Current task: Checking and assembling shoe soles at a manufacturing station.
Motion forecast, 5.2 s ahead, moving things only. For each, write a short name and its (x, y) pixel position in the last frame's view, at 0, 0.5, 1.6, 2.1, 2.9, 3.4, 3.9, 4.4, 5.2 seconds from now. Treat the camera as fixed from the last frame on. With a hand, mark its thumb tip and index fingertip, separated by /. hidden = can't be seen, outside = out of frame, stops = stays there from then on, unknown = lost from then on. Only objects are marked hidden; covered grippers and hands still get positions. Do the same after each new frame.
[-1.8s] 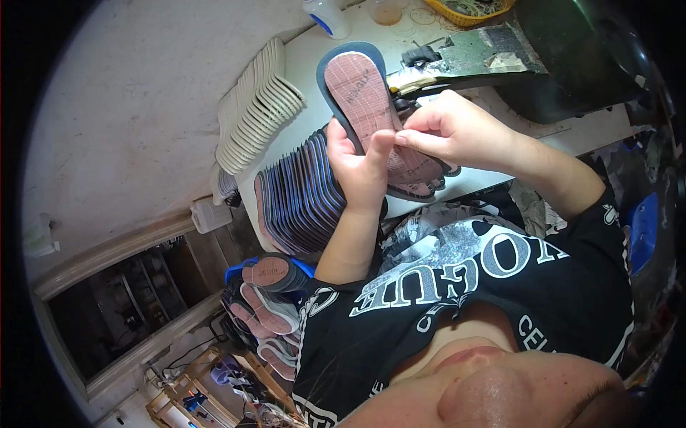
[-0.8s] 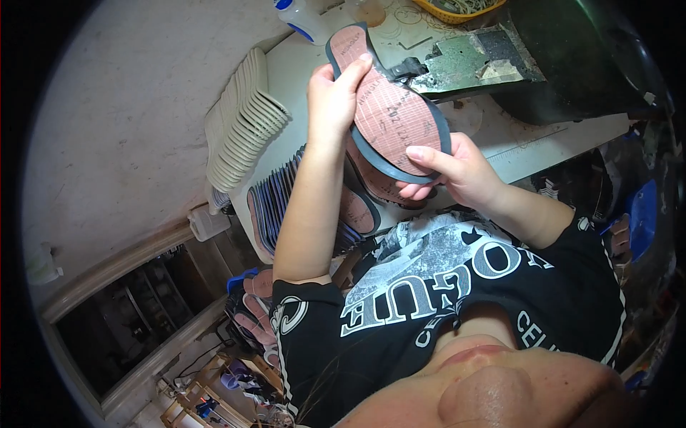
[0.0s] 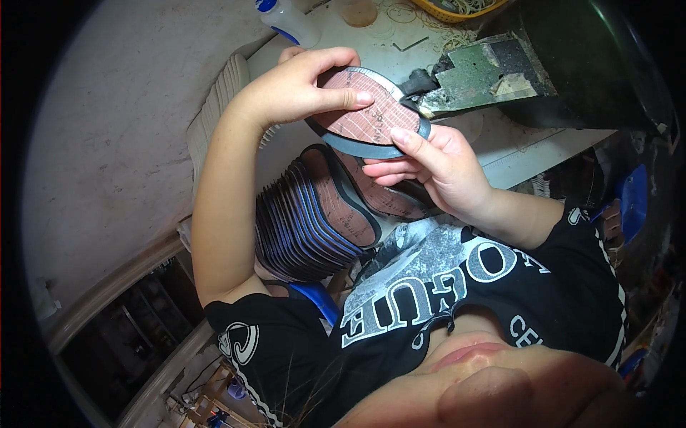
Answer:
pink insole with dark grey edging: (352, 105) (337, 164) (385, 162) (361, 106) (362, 162) (371, 233) (432, 198) (335, 223) (351, 198)
pink insole with dark grey edging: (339, 203) (339, 203) (339, 203) (339, 203) (339, 203) (339, 203) (339, 203) (331, 192) (324, 183)
left hand: (363, 103)/(348, 79) (364, 113)/(344, 113) (347, 96)/(332, 121) (329, 59)/(306, 20) (369, 131)/(354, 118) (382, 134)/(352, 155) (389, 124)/(356, 166) (306, 121)/(308, 154) (362, 228)/(349, 218)
right hand: (403, 130)/(373, 140) (404, 111)/(384, 130) (408, 198)/(402, 202) (386, 151)/(372, 168) (407, 136)/(386, 158) (397, 122)/(386, 137) (466, 200)/(451, 201) (376, 239)/(372, 227) (398, 200)/(393, 194)

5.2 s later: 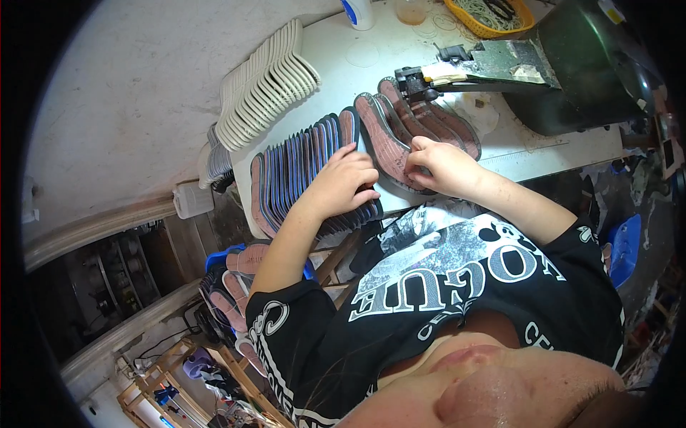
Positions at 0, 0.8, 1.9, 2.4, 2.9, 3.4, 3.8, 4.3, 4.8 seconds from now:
pink insole with dark grey edging: (384, 141) (376, 171) stops
pink insole with dark grey edging: (352, 144) (355, 144) (418, 101) (427, 88) (416, 85) (404, 78) (391, 82) (386, 97) (414, 132)
left hand: (377, 198)/(366, 186) (302, 137)/(314, 121) (403, 68)/(386, 62) (410, 53)/(382, 59) (408, 36)/(369, 25) (412, 80)/(396, 67) (404, 81)/(387, 75) (393, 76)/(376, 78) (406, 82)/(387, 103)
right hand: (416, 177)/(413, 171) (426, 188)/(407, 158) (430, 127)/(416, 135) (451, 127)/(435, 130) (435, 112)/(420, 124) (431, 109)/(412, 114) (436, 92)/(416, 105) (435, 79)/(416, 100) (434, 83)/(417, 93)

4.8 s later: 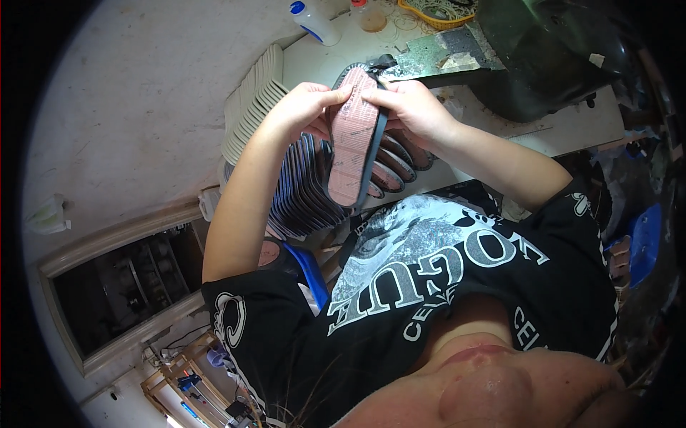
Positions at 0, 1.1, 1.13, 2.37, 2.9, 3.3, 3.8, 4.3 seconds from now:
pink insole with dark grey edging: (355, 134) (386, 117) (385, 114) (357, 78) (340, 88) (325, 120) (391, 137) (380, 110)
left hand: (351, 90)/(344, 110) (364, 88)/(348, 107) (363, 86)/(347, 105) (360, 86)/(361, 69) (356, 87)/(345, 84) (356, 97)/(340, 101) (370, 85)/(354, 113) (357, 71)/(342, 100)
right hand: (368, 87)/(359, 99) (411, 180)/(410, 183) (409, 177)/(408, 180) (373, 94)/(360, 112) (376, 92)/(364, 114) (379, 86)/(367, 105) (382, 103)/(379, 113) (399, 122)/(389, 125)

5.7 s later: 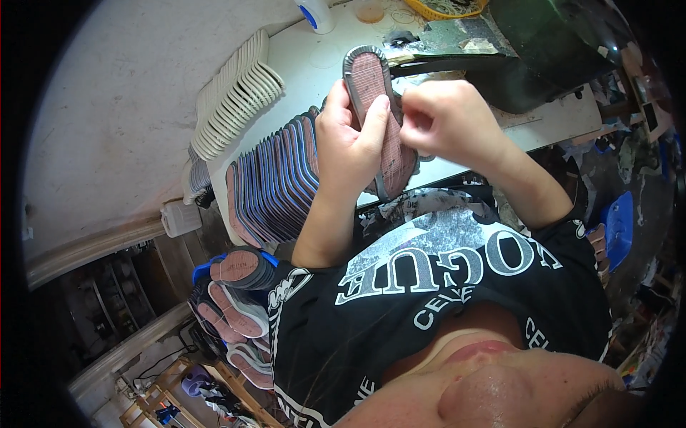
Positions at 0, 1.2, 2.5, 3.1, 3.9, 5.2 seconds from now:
pink insole with dark grey edging: (384, 126) (366, 103) (372, 128) (373, 128) (383, 136) (411, 117)
left hand: (385, 97)/(375, 89) (343, 54)/(345, 49) (342, 85)/(316, 58) (341, 102)/(346, 64) (364, 115)/(330, 72) (414, 168)/(414, 131)
right hand: (409, 119)/(421, 114) (407, 138)/(399, 120) (410, 196)/(440, 188) (406, 215)/(420, 202) (429, 127)/(414, 110) (446, 96)/(444, 79)

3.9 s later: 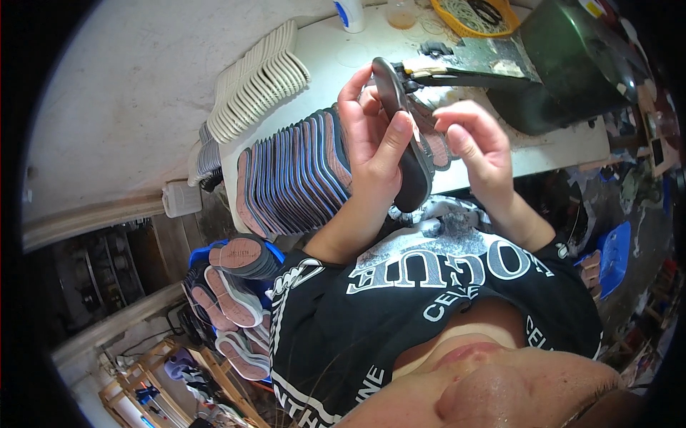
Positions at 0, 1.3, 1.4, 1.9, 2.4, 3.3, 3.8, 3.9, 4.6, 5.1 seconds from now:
pink insole with dark grey edging: (407, 137) (435, 122) (413, 95) (395, 63) (379, 53) (365, 151) stops
pink insole with dark grey edging: (337, 155) (337, 155) (337, 155) (337, 155) (337, 155) (337, 155) (324, 167) (324, 165) (431, 98) (449, 56)
left hand: (395, 114)/(364, 69) (432, 171)/(435, 137) (382, 118)/(372, 92) (405, 53)/(396, 46) (382, 43)/(368, 38) (352, 146)/(343, 138) (343, 172)/(335, 171) (347, 161)/(338, 166) (397, 114)/(400, 98) (405, 82)/(390, 68)
right hand: (450, 135)/(437, 117) (469, 107)/(469, 92) (471, 102)/(473, 102) (420, 104)/(407, 127) (431, 77)/(411, 99) (367, 157)/(351, 125) (378, 174)/(373, 158) (373, 163)/(367, 161) (425, 141)/(405, 152) (411, 125)/(422, 139)

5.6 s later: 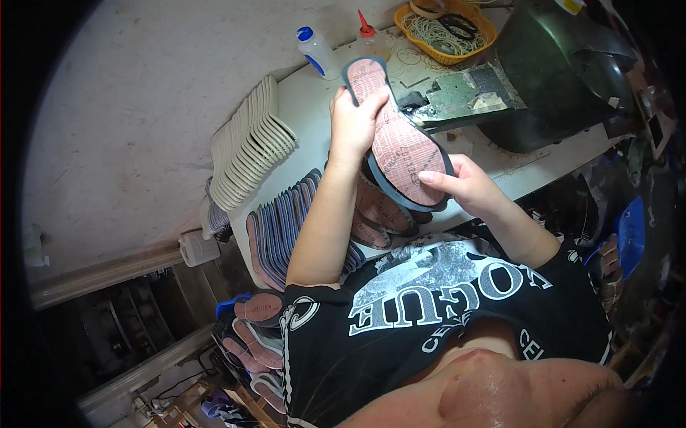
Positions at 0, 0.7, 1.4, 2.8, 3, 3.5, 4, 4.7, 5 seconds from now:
pink insole with dark grey edging: (397, 139) (383, 130) (369, 124) (406, 150) (402, 151) (384, 117) (382, 118) (355, 147) (352, 176)
left hand: (382, 91)/(374, 89) (383, 124)/(388, 89) (374, 124)/(363, 117) (384, 114)/(367, 137) (373, 112)/(360, 136) (366, 94)/(336, 90) (391, 133)/(387, 111) (388, 138)/(380, 142) (389, 137)/(370, 150)
right hand: (424, 178)/(413, 181) (395, 152)/(384, 169) (407, 132)/(384, 147) (410, 146)/(403, 148) (418, 199)/(412, 207) (408, 152)/(399, 167) (407, 154)/(386, 163) (417, 134)/(394, 147) (416, 124)/(396, 137)

